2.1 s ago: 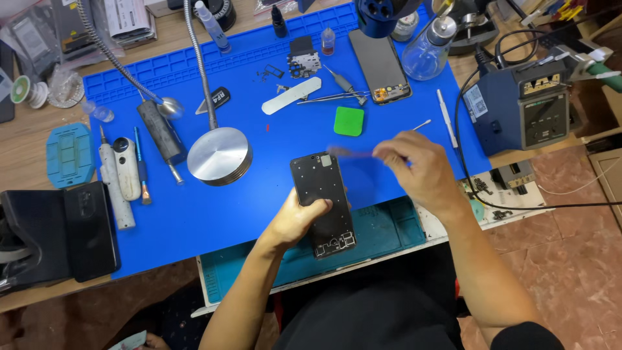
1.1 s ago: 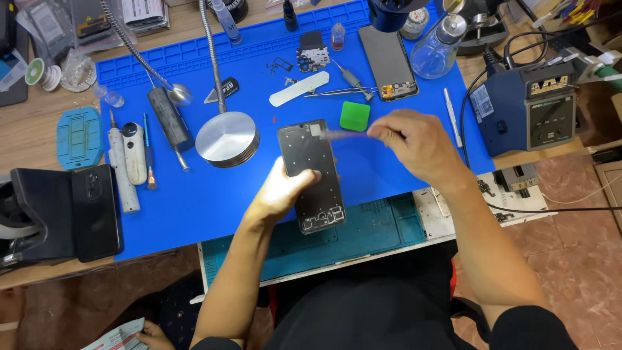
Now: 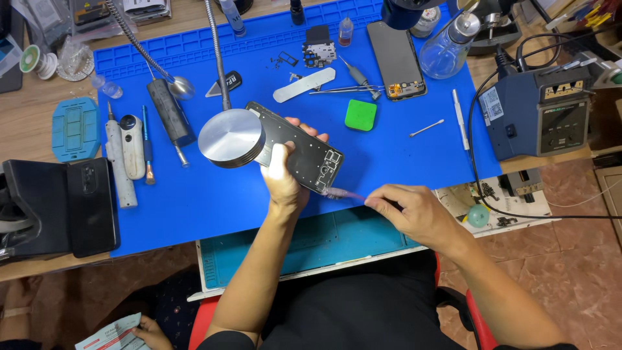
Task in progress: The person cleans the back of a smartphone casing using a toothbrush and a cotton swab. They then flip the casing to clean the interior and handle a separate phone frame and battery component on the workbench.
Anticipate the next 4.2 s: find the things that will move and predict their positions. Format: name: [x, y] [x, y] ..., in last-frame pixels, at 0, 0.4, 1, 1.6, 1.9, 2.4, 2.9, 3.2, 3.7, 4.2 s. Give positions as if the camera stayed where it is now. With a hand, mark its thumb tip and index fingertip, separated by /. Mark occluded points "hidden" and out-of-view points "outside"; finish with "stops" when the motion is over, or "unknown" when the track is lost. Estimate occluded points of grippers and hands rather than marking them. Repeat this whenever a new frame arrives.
black smartphone casing: [294, 149] [294, 151] [274, 154] [278, 162] [283, 165] stops
purple toothbrush: [367, 199] [376, 183] [371, 237] stops
silver craft knife: [461, 119] [461, 119] [461, 119] [454, 105] [436, 103] [366, 177] [357, 181] [357, 182] [356, 171] [350, 158]
left hand: [294, 151]/[297, 128] [293, 152]/[293, 129] [285, 153]/[267, 130] [315, 162]/[284, 135] [314, 179]/[293, 141] [316, 182]/[280, 152] [314, 178]/[310, 157] stops
right hand: [369, 203]/[367, 210] [373, 197]/[372, 203] [442, 133]/[433, 124] [456, 127]/[466, 123] [450, 123]/[455, 120] [358, 188]/[356, 177] [348, 191]/[342, 183] [347, 195]/[341, 183] [346, 187]/[338, 177] [340, 176]/[331, 163]

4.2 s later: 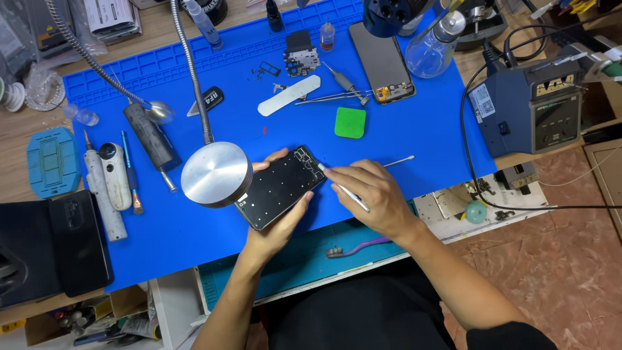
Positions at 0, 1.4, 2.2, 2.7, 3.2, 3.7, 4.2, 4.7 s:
black smartphone casing: [278, 188] [324, 179] [327, 183] [330, 175] [325, 172] [332, 179] [331, 181] [316, 181]
silver craft knife: [345, 189] [453, 177] [439, 123] [409, 121] [468, 101] [457, 122] [445, 135] [441, 139]
left hand: [309, 197]/[303, 175] [357, 206]/[324, 157] [359, 206]/[329, 164] [356, 196]/[332, 158] [351, 199]/[322, 156] [355, 207]/[332, 164] [357, 208]/[333, 167] [348, 204]/[315, 164]
right hand: [336, 190]/[324, 179] [408, 191]/[403, 176] [383, 153]/[383, 144] [379, 146]/[385, 148] [428, 154]/[413, 149] [399, 165]/[398, 154] [392, 168]/[390, 158] [386, 176]/[387, 178]

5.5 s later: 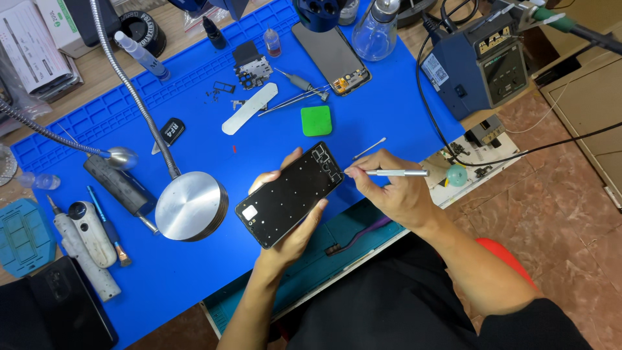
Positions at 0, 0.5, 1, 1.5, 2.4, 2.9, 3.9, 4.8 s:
black smartphone casing: [289, 194] [267, 216] [204, 261] [228, 268] stops
silver craft knife: [391, 173] [366, 197] outside outside hidden hidden hidden hidden
cotton swab: [369, 148] [369, 148] [369, 148] [302, 207] [272, 222] [272, 227] [267, 222] [234, 209]
left hand: [327, 207]/[279, 181] [307, 217]/[266, 195] [248, 258]/[185, 248] [264, 260]/[213, 260] [263, 265]/[226, 251] [264, 264]/[227, 250] [264, 261]/[234, 245] [265, 261]/[228, 247]
right hand: [351, 177]/[358, 177] [340, 190]/[345, 199] [360, 181]/[361, 174] [315, 206]/[311, 208] [281, 221]/[281, 220] [282, 225]/[280, 223] [276, 220]/[274, 218] [245, 209]/[245, 206]

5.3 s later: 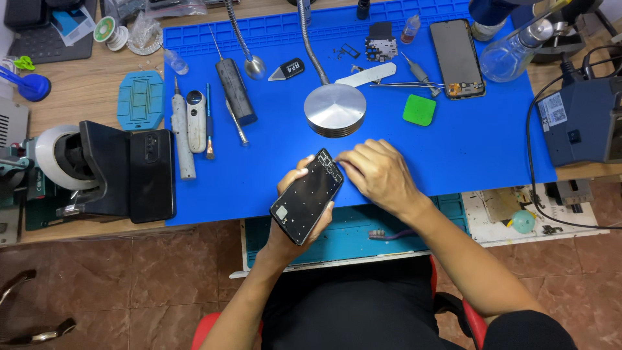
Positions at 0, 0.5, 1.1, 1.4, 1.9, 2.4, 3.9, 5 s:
black smartphone casing: [307, 196] [318, 205] [320, 205] [318, 203] [312, 198] [306, 179] [321, 222] [312, 241]
cotton swab: [337, 159] [345, 183] [345, 187] [342, 182] [357, 183] [345, 207] [336, 161] [352, 162]
left hand: [333, 206]/[310, 178] [338, 208]/[320, 190] [339, 211]/[322, 193] [336, 210]/[317, 191] [347, 210]/[316, 175] [332, 212]/[315, 156] [295, 214]/[345, 233] [297, 230]/[346, 246]
right hand: [342, 167]/[341, 165] [352, 198]/[353, 199] [351, 200]/[352, 200] [351, 193]/[351, 192] [361, 190]/[359, 188] [360, 213]/[352, 212] [343, 161]/[345, 160] [349, 144]/[364, 167]

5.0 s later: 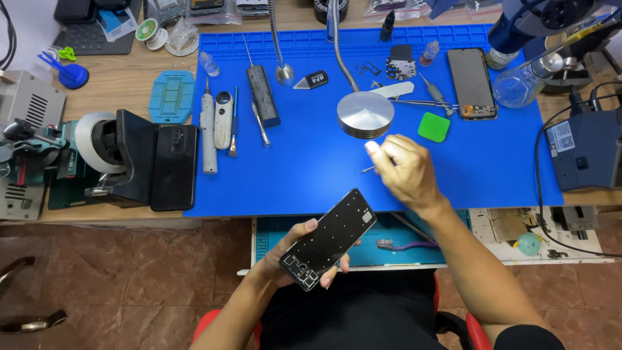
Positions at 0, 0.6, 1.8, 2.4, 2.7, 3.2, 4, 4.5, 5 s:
black smartphone casing: [328, 240] [323, 200] [277, 197] [264, 220] [291, 221] [333, 222] stops
thin blue-handled brush: [234, 122] [234, 122] [234, 122] [288, 126] [319, 129] [441, 160] [368, 208] [375, 203] [387, 194]
left hand: [315, 228]/[360, 249] [319, 262]/[308, 173] [291, 195]/[295, 191] [275, 214]/[283, 212] [303, 215]/[309, 216] [347, 210]/[352, 223] [351, 214]/[351, 231] stops
right hand: [370, 152]/[382, 175] [332, 252]/[334, 192] [285, 145]/[282, 140] [221, 137]/[219, 132] [316, 143]/[315, 118] [416, 160]/[398, 161] [340, 195]/[336, 192] [349, 190]/[345, 188] [363, 189]/[358, 186]

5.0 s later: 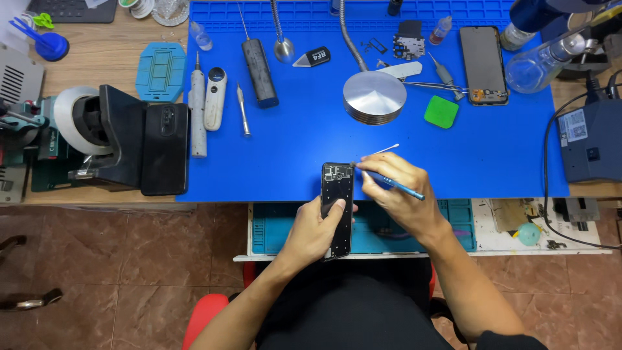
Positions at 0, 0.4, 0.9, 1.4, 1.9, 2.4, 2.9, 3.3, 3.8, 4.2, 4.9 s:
black smartphone casing: [336, 211] [332, 208] [335, 209] [335, 210] [327, 183] [324, 168] stops
thin blue-handled brush: [389, 182] [406, 165] [392, 173] [391, 169] [396, 158] [386, 135] [380, 151] [377, 162] [384, 144] [380, 147] [390, 133]
left hand: [352, 205]/[351, 219] [350, 201]/[353, 218] [352, 202]/[351, 218] [352, 205]/[351, 220] [341, 182]/[334, 188] [332, 167]/[330, 173] [334, 167]/[332, 173] [336, 168]/[332, 175] [332, 168]/[328, 174] [334, 168]/[328, 173] [336, 166]/[331, 169]
right hand: [364, 176]/[359, 174] [376, 169]/[377, 169] [364, 174]/[361, 172] [363, 174]/[360, 174] [362, 168]/[362, 162] [356, 150]/[360, 147] [351, 163]/[351, 161] [348, 178]/[345, 175] [356, 152]/[354, 150] [355, 155]/[352, 153] [361, 146]/[359, 142]

